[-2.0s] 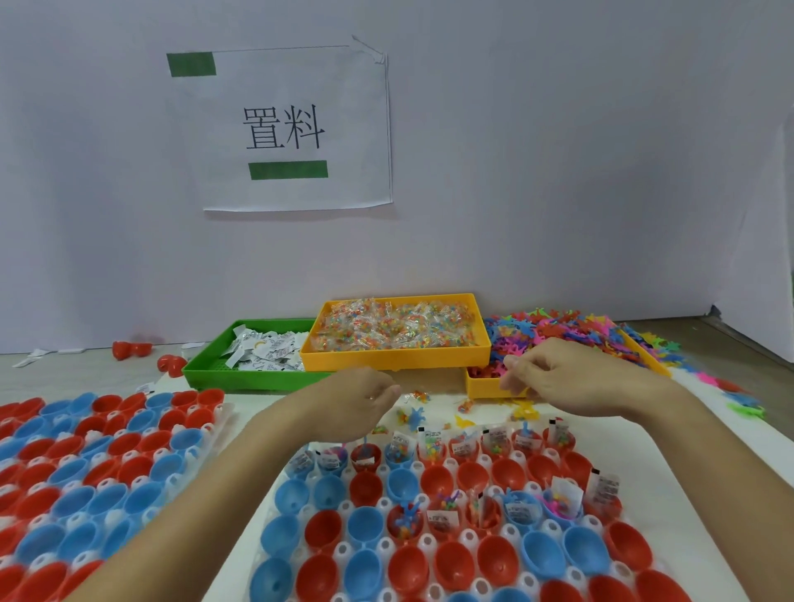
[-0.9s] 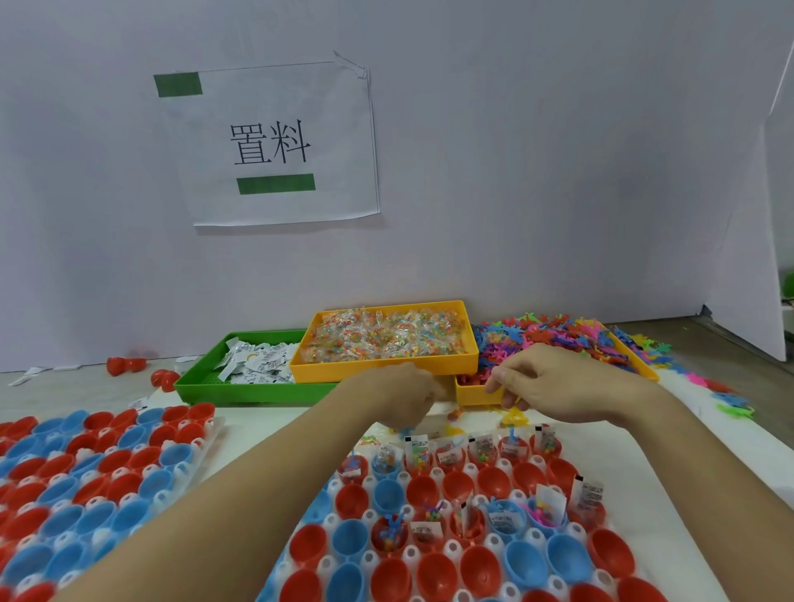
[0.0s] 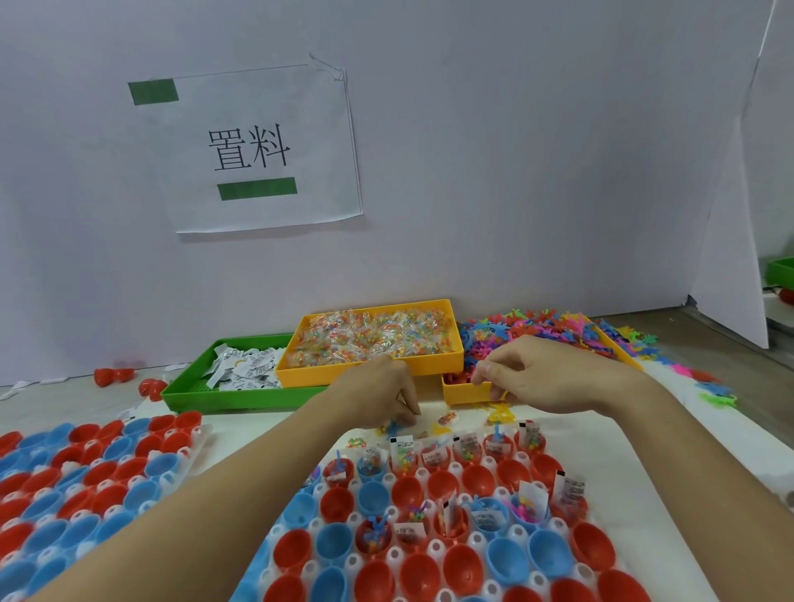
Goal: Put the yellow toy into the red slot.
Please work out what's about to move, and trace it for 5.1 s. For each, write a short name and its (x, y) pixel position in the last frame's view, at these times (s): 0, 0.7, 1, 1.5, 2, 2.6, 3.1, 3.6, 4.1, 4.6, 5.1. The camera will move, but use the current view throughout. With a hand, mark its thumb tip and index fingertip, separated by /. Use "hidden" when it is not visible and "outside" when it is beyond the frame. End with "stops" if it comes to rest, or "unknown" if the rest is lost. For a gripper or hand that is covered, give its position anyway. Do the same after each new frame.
white paper slip: hidden (396, 370) (382, 380) (385, 402) (385, 492) (369, 524) (377, 521) (377, 522) (371, 532) stops
left hand: (416, 411)/(420, 408) (392, 376)/(393, 403) (373, 404)/(384, 391) (372, 414)/(368, 417) (350, 390)/(340, 416) (357, 402)/(345, 419) (357, 403)/(349, 421) (357, 406)/(350, 421) (357, 408)/(347, 422) (354, 405)/(347, 419) (348, 405)/(341, 421)
right hand: (474, 361)/(468, 381) (385, 381)/(373, 365) (375, 381)/(383, 390) (381, 389)/(385, 403) (370, 477)/(370, 481) (359, 523)/(364, 520) (360, 493)/(364, 506) (360, 511)/(368, 509) (354, 534)/(359, 525) (358, 518)/(359, 514) (499, 348)/(482, 350)

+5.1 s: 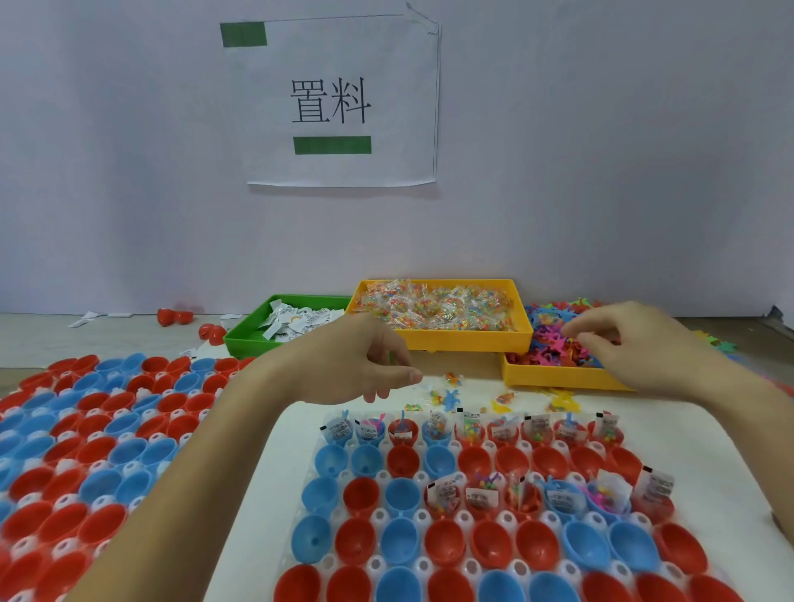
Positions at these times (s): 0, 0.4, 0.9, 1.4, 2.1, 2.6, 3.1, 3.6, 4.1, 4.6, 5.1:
small clear candy packet: hidden hidden hidden hidden hidden (566, 394) (567, 392) (485, 359) (449, 361) (446, 361) (440, 361)
left hand: (423, 368)/(412, 383) (423, 369)/(413, 385) (424, 363)/(417, 378) (424, 361)/(415, 376) (427, 371)/(425, 382) (429, 368)/(425, 381) (430, 369)/(427, 382) (493, 366)/(486, 348) (450, 355)/(446, 354) (447, 354)/(443, 352) (441, 354)/(436, 352)
right hand: (576, 333)/(554, 333) (590, 353)/(582, 348) (591, 341)/(575, 325) (586, 348)/(569, 331) (555, 389)/(556, 404) (555, 363)/(554, 392) (553, 357)/(574, 400) (483, 371)/(496, 343) (502, 344)/(494, 398) (493, 365)/(513, 404) (489, 360)/(495, 415)

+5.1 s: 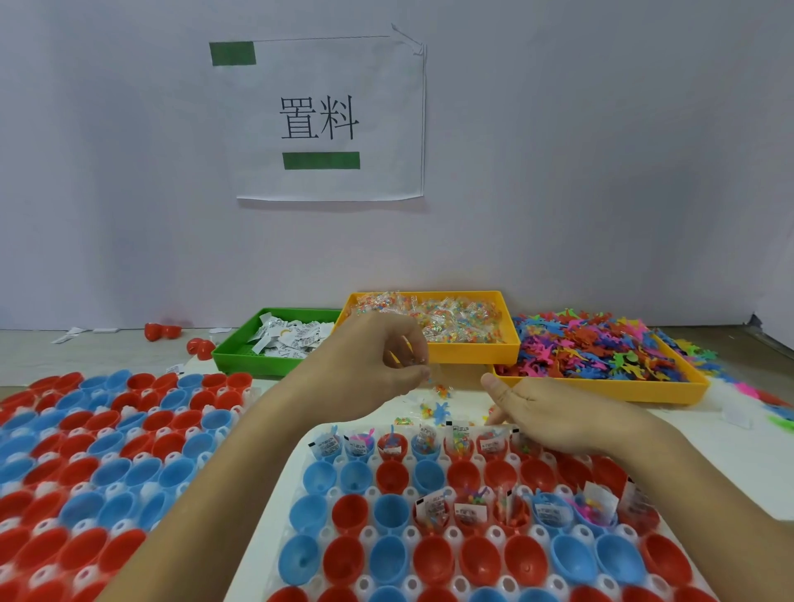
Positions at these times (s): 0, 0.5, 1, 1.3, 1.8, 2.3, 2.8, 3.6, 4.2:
small clear candy packet: (428, 375) (426, 371) (396, 477) (396, 501) (394, 478) (388, 485) (398, 498) (392, 509) (388, 515)
yellow plastic toy: (493, 412) (493, 396) (465, 392) (467, 389) (469, 386) (467, 390) (455, 403) (452, 416) (388, 492)
left hand: (429, 368)/(424, 367) (426, 366)/(420, 366) (405, 471)/(402, 457) (397, 501)/(397, 484) (393, 457)/(406, 465) (400, 473)/(405, 471) (390, 493)/(397, 477) (398, 513)/(402, 469) (383, 410)/(383, 399)
right hand: (477, 373)/(484, 427) (482, 363)/(525, 419) (462, 407)/(449, 381) (462, 404)/(450, 385) (466, 399)/(456, 383) (462, 403)/(453, 386) (460, 412)/(450, 396) (456, 410)/(441, 403) (386, 475)/(381, 477)

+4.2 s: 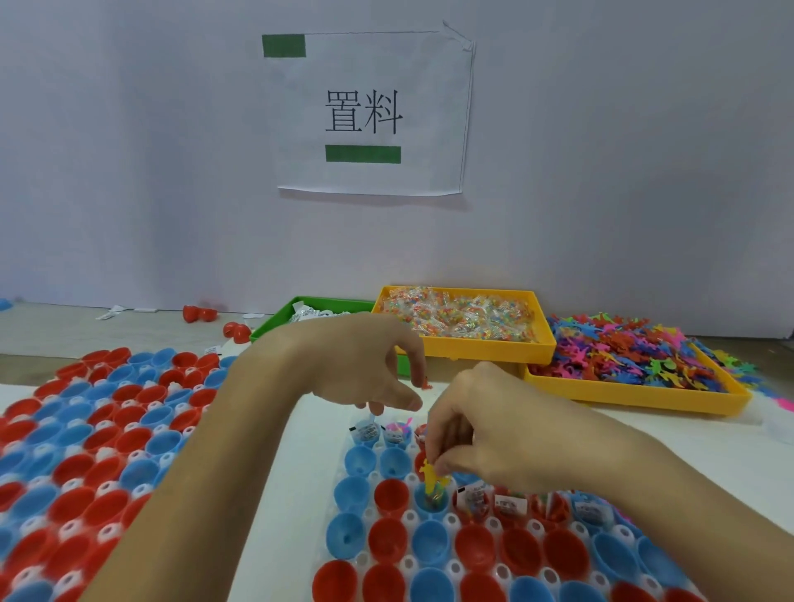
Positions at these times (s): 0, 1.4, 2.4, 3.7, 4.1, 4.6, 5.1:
white paper slip: hidden hidden hidden hidden (517, 385) (491, 357) (483, 363)
left hand: (428, 400)/(427, 389) (449, 375)/(443, 405) (483, 397)/(442, 421) (440, 349)/(440, 370) (461, 348)/(460, 372) (495, 352)/(486, 354) (483, 355)/(473, 369)
right hand: (429, 463)/(425, 464) (645, 364)/(609, 391) (640, 371)/(602, 413) (547, 419)/(544, 410) (516, 380)/(523, 395) (499, 347)/(492, 365) (491, 346)/(484, 363)

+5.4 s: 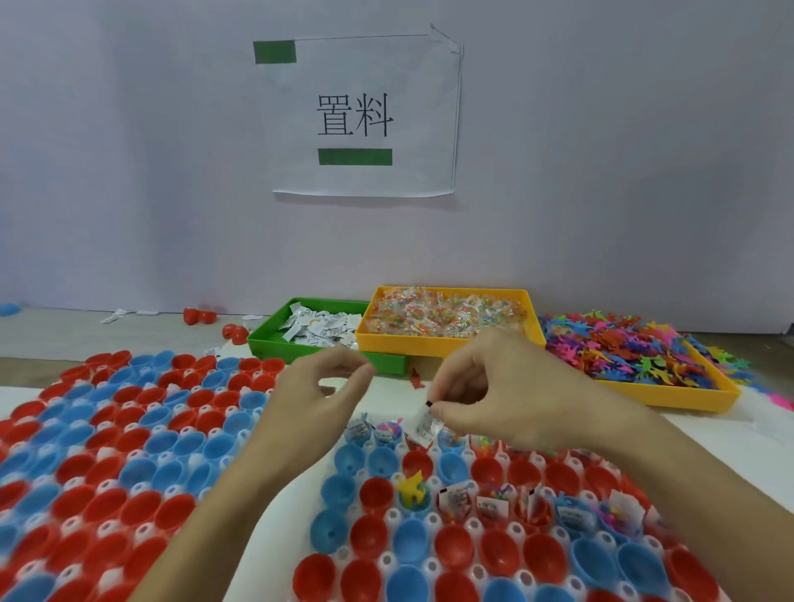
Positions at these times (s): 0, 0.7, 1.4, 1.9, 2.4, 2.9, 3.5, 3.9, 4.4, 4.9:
white paper slip: (427, 422) (404, 494) (416, 509) stops
yellow plastic toy: hidden hidden hidden (578, 408) (578, 408) (578, 408) (588, 420) (589, 422) (590, 423) (614, 401)
left hand: (370, 362)/(380, 368) (335, 365)/(348, 369) (343, 373)/(356, 374) (330, 378)/(352, 381) (337, 389)/(364, 400) (330, 390)/(359, 404) (329, 390)/(360, 404) (330, 394)/(361, 409) (327, 399)/(360, 409) (343, 405)/(362, 405)
right hand: (433, 404)/(428, 412) (404, 468)/(400, 473) (512, 344)/(500, 355) (679, 374)/(643, 370) (635, 383)/(609, 424) (640, 371)/(580, 402) (610, 383)/(567, 404) (611, 383)/(561, 403) (594, 424)/(586, 414) (624, 391)/(613, 395)

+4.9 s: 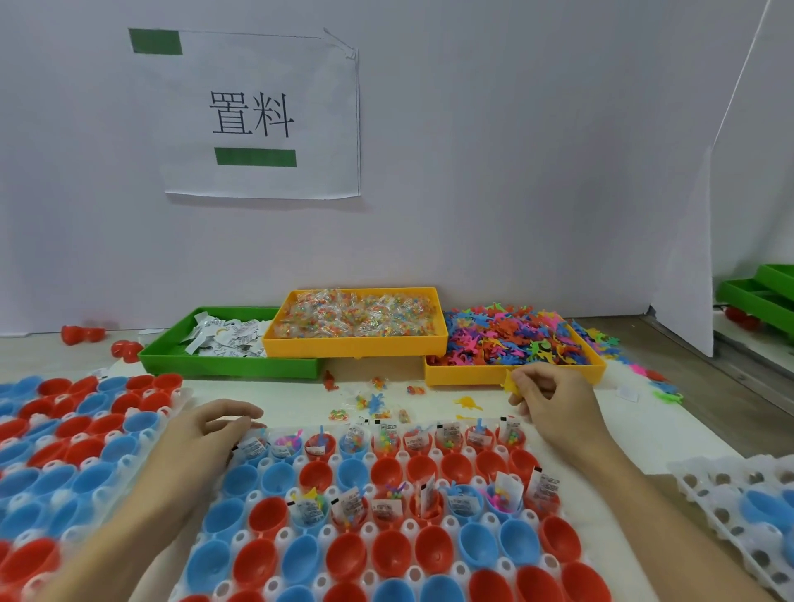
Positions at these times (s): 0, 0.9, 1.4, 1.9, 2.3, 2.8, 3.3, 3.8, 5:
yellow plastic toy: (510, 384) (425, 354) (282, 471) (284, 507) stops
small clear candy packet: (416, 390) (416, 390) (416, 390) (416, 390) (416, 390) (412, 389) (378, 378) (291, 478) (280, 503)
left hand: (247, 415)/(267, 413) (245, 434)/(262, 432) (242, 423)/(264, 425) (244, 418)/(262, 419) (247, 421)/(262, 423) stops
right hand: (516, 373)/(506, 378) (430, 348)/(414, 347) (265, 455)/(263, 457) (261, 492)/(259, 491) (394, 361)/(385, 374) (405, 385)/(409, 385) (372, 376)/(379, 380) (280, 464)/(275, 460) (272, 491)/(261, 497)

